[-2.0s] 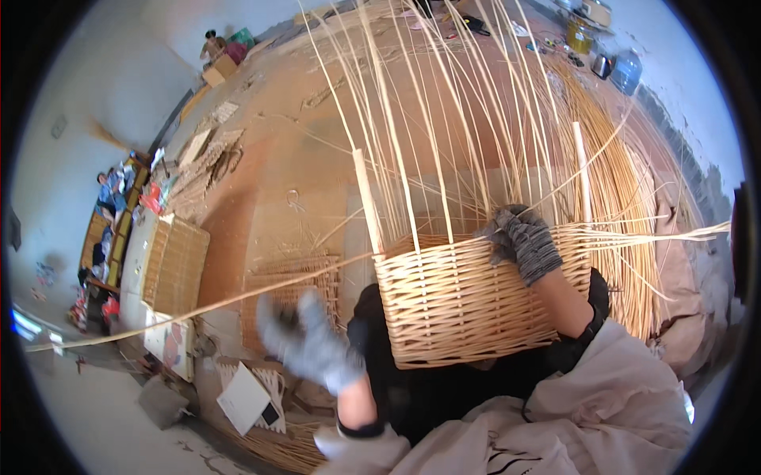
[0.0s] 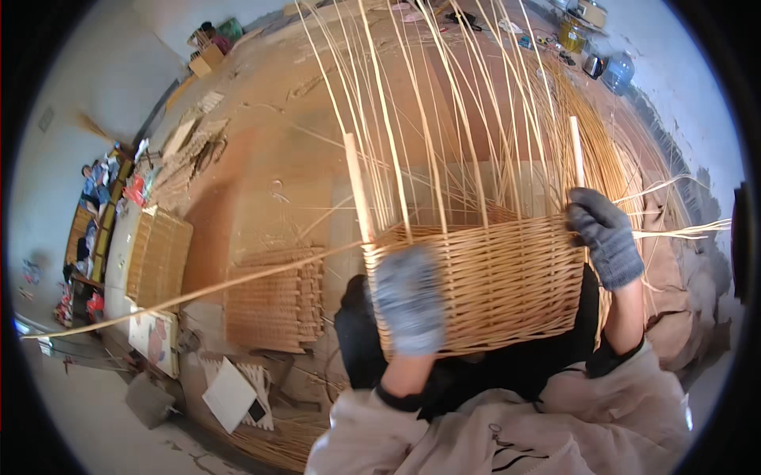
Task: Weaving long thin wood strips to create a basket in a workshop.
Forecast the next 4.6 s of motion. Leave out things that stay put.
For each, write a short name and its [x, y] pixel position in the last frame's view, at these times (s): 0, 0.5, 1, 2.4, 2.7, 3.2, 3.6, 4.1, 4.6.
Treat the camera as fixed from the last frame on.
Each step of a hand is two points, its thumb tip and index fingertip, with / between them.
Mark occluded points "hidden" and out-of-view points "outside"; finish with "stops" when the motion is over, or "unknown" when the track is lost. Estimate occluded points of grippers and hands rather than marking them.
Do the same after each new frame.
partly woven wicker basket: [482, 283] [463, 269] [468, 285] [475, 274] [466, 288] [470, 286] [462, 281] [457, 283] [470, 279]
long thin weaving strip: [196, 293] [196, 293] [196, 293] [226, 287] [424, 231] [559, 184] [568, 163] hidden hidden
left hand: [432, 262]/[427, 252] [379, 266]/[361, 248] [382, 261]/[369, 248] [365, 259]/[361, 248] [376, 239]/[380, 239] [333, 219]/[330, 207] [371, 199]/[366, 197] [463, 259]/[423, 222] [441, 167]/[443, 195]
right hand: [573, 213]/[569, 198] [368, 193]/[378, 184] [477, 198]/[469, 193] [300, 288]/[298, 262] [416, 215]/[415, 210] [499, 197]/[494, 194] [479, 197]/[475, 194] [449, 167]/[447, 146] [531, 197]/[519, 180]

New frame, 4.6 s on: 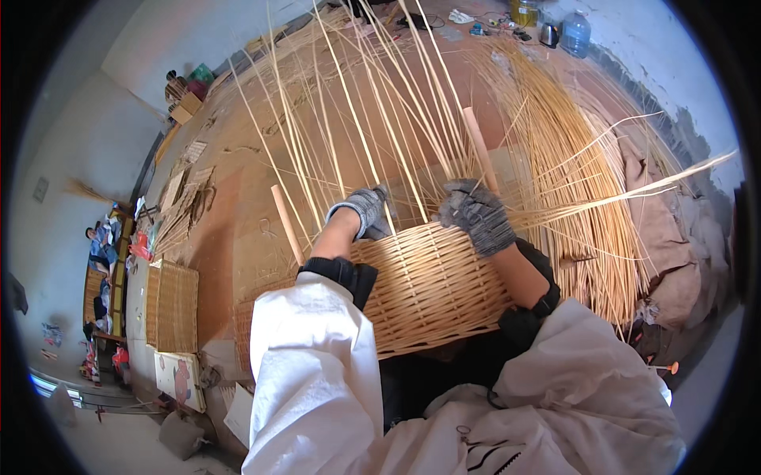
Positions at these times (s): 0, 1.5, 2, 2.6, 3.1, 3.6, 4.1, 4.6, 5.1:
partly woven wicker basket: [422, 285] [420, 281] [419, 284] [408, 283] [362, 308] [403, 292] [421, 288] stops
retractable tape measure: hidden hidden hidden hidden hidden hidden [480, 333] [493, 234] [519, 112]
left hand: [381, 186]/[391, 210] [389, 261]/[365, 236] [388, 231]/[365, 214] [291, 257]/[293, 253] [275, 289]/[270, 277] [315, 275]/[306, 267] [471, 342]/[469, 329] [280, 260]/[283, 269] [271, 206]/[270, 213]
right hand: [461, 198]/[449, 183] [406, 255]/[394, 239] [415, 195]/[423, 198] [571, 215]/[559, 197] [560, 368]/[562, 367] [556, 355]/[552, 350] [470, 363]/[479, 322] [480, 241]/[472, 234] [489, 111]/[498, 111]

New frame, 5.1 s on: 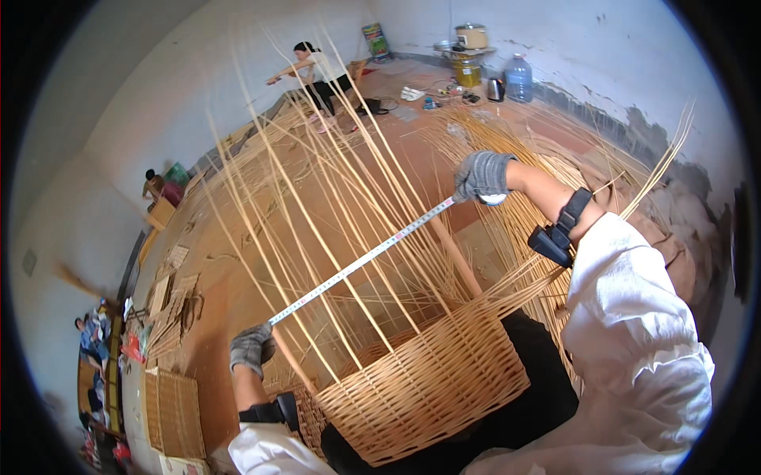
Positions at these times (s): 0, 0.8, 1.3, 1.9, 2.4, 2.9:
partly woven wicker basket: [422, 382] [422, 382] [432, 376] [436, 372] [433, 361] [442, 391]
retractable tape measure: [487, 194] [494, 208] [605, 334] hidden hidden hidden
left hand: [266, 322]/[266, 328] [260, 323]/[261, 328] [328, 353]/[324, 341] [393, 318]/[382, 303] [382, 310]/[377, 305] [295, 375]/[311, 381]
right hand: [459, 200]/[468, 197] [468, 210]/[469, 202] [599, 343]/[593, 343] [432, 322]/[422, 312] [409, 316]/[403, 299] [504, 277]/[497, 262]

